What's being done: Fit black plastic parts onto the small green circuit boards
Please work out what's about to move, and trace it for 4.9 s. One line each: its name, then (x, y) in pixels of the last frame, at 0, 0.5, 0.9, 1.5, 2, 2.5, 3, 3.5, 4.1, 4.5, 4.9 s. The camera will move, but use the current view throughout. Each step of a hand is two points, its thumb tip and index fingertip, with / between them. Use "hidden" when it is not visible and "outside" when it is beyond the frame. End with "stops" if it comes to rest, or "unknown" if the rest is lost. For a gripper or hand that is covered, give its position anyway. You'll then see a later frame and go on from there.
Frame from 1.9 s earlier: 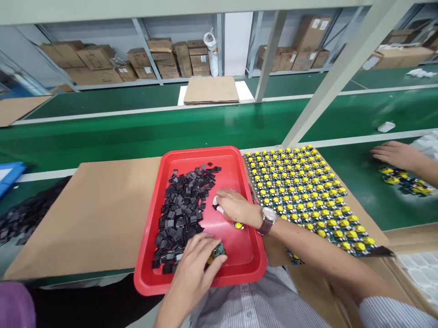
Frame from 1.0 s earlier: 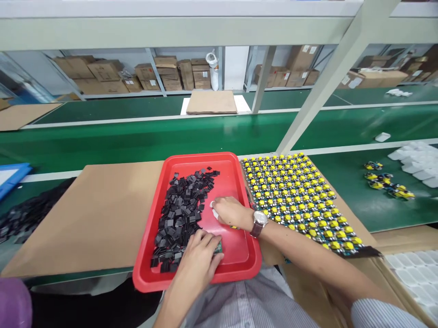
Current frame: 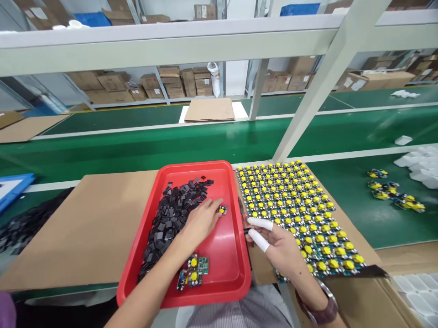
green circuit board with yellow top: (203, 266) (206, 261) (205, 259) (203, 257) (218, 254) (226, 257) (229, 262) (228, 261) (230, 258) stops
small black plastic part: (246, 231) (247, 233) (227, 251) (235, 257) (232, 257) (231, 254) (232, 257) stops
left hand: (217, 211)/(222, 202) (208, 266)/(215, 252) (221, 262)/(225, 258) (205, 260)/(206, 250) (219, 266)/(222, 243) (223, 271)/(225, 247) (226, 276)/(227, 254) (226, 275)/(228, 255) (228, 273)/(229, 254) stops
right hand: (250, 232)/(247, 222) (249, 235)/(247, 231) (231, 259)/(221, 243) (239, 260)/(237, 256) (240, 259)/(234, 256) (237, 257)/(232, 255) (239, 264)/(233, 264) (237, 265)/(235, 267) (235, 264)/(230, 260) stops

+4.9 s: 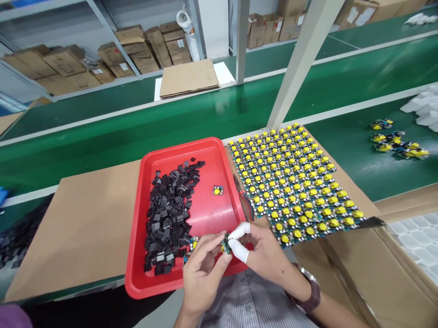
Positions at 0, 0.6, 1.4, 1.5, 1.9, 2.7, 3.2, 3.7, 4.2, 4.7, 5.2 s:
green circuit board with yellow top: (226, 244) (227, 245) (229, 245) (228, 245) (229, 245) (230, 249) (231, 247) (226, 244) (221, 249) (222, 246) (219, 186)
small black plastic part: (229, 241) (229, 243) (233, 240) (233, 240) (233, 242) (232, 246) (234, 246) (229, 243) (222, 248) (221, 245) hidden
left hand: (228, 254)/(225, 237) (229, 255)/(228, 237) (229, 256)/(227, 238) (230, 257)/(228, 238) (231, 258)/(229, 239) (233, 258)/(232, 240) (234, 256)/(234, 239) (227, 253)/(222, 233) (223, 258)/(218, 241) (223, 254)/(221, 239) (216, 199)/(225, 193)
right hand: (232, 245)/(228, 245) (234, 244)/(230, 247) (239, 243)/(236, 243) (239, 245)/(235, 245) (239, 246)/(236, 250) (238, 246)/(238, 253) (239, 244)/(238, 252) (237, 258)/(230, 240) (233, 265)/(219, 249) (233, 264)/(218, 248) (246, 253)/(236, 243)

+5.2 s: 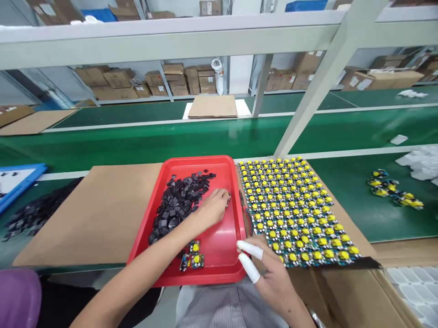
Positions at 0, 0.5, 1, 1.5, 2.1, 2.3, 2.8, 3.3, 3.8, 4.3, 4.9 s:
green circuit board with yellow top: (195, 247) (195, 247) (193, 248) (191, 250) (191, 239) (195, 243) (211, 239) (217, 242) (220, 244) (221, 248) (221, 252)
small black plastic part: hidden hidden hidden (198, 226) (206, 224) (206, 232) (228, 240) (227, 240) (225, 243) (226, 244) (225, 248)
left hand: (223, 207)/(232, 204) (198, 251)/(201, 247) (193, 253)/(203, 249) (185, 256)/(193, 247) (186, 233)/(190, 225) (204, 237)/(205, 232) (215, 246)/(213, 227) (213, 249)/(212, 232) (222, 257)/(220, 241) (223, 254)/(214, 232) (222, 258)/(215, 238)
right hand: (245, 257)/(238, 244) (219, 252)/(212, 246) (195, 232)/(193, 231) (204, 227)/(198, 227) (210, 225)/(205, 224) (210, 233)/(203, 223) (232, 239)/(225, 232) (234, 241)/(229, 238) (229, 245)/(226, 245) (231, 246)/(227, 248) (232, 249)/(227, 254)

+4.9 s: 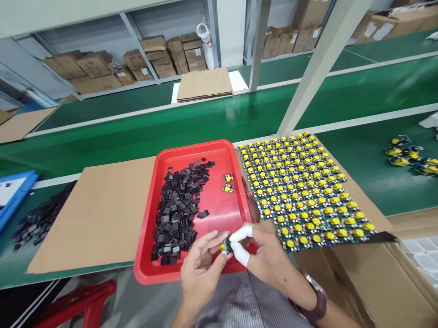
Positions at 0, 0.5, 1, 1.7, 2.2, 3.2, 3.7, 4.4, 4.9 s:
green circuit board with yellow top: (226, 246) (226, 249) (228, 250) (228, 254) (227, 253) (228, 250) (234, 262) (228, 260) (228, 254)
small black plastic part: (229, 243) (229, 247) (231, 248) (230, 252) (229, 250) (231, 247) (231, 251) (231, 256) (230, 251)
left hand: (227, 253)/(217, 234) (226, 256)/(222, 240) (230, 259)/(225, 239) (232, 261)/(231, 244) (232, 258)/(230, 242) (231, 258)/(229, 241) (245, 271)/(236, 247) (235, 266)/(230, 248) (231, 259)/(228, 244)

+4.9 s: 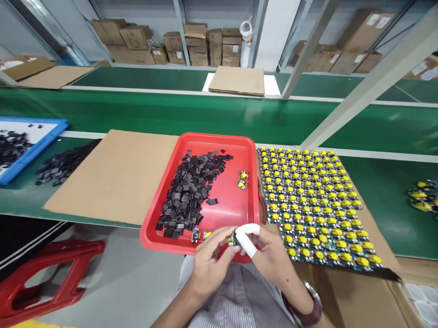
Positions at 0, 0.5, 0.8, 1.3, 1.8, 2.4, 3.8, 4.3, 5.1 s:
green circuit board with yellow top: (233, 240) (232, 236) (233, 235) (232, 233) (231, 233) (231, 234) (229, 230) (228, 231) (233, 241)
small black plastic part: (236, 238) (237, 234) (236, 233) (235, 230) (234, 230) (234, 233) (233, 229) (232, 229) (236, 238)
left hand: (234, 246)/(236, 231) (233, 245)/(233, 229) (232, 245)/(231, 230) (233, 243)/(232, 226) (234, 240)/(235, 224) (233, 240)/(235, 226) (229, 239)/(230, 224) (230, 238)/(231, 223) (237, 247)/(236, 230)
right hand: (239, 239)/(235, 239) (241, 238)/(236, 233) (241, 243)/(237, 233) (241, 241)/(235, 226) (241, 234)/(235, 226) (240, 233)/(235, 234) (237, 246)/(232, 228) (238, 240)/(230, 230) (236, 240)/(238, 243)

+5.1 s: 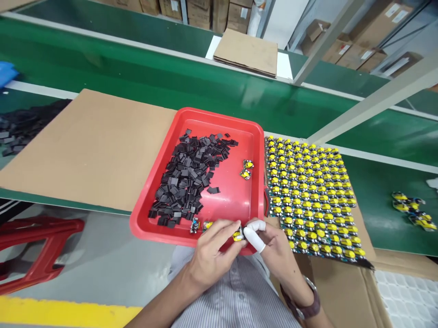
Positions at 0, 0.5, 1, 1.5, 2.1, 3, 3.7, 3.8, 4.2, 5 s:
green circuit board with yellow top: (238, 234) (238, 236) (235, 237) (236, 238) (234, 227) (235, 242) (241, 165) (245, 167) stops
small black plastic part: (242, 232) (244, 230) (244, 234) (240, 236) (238, 229) (238, 241) hidden hidden hidden hidden
left hand: (241, 240)/(244, 225) (238, 238)/(244, 225) (238, 240)/(241, 227) (236, 244)/(242, 229) (233, 237)/(239, 219) (236, 249)/(243, 234) (235, 171)/(247, 155) (233, 168)/(242, 153) (199, 205)/(203, 204) (216, 227)/(220, 223)
right hand: (244, 235)/(244, 237) (248, 236)/(246, 221) (245, 242)/(245, 231) (239, 244)/(241, 242) (241, 235)/(238, 232) (239, 245)/(241, 240) (275, 237)/(266, 232) (277, 239)/(270, 233) (230, 212)/(222, 208) (256, 214)/(252, 205)

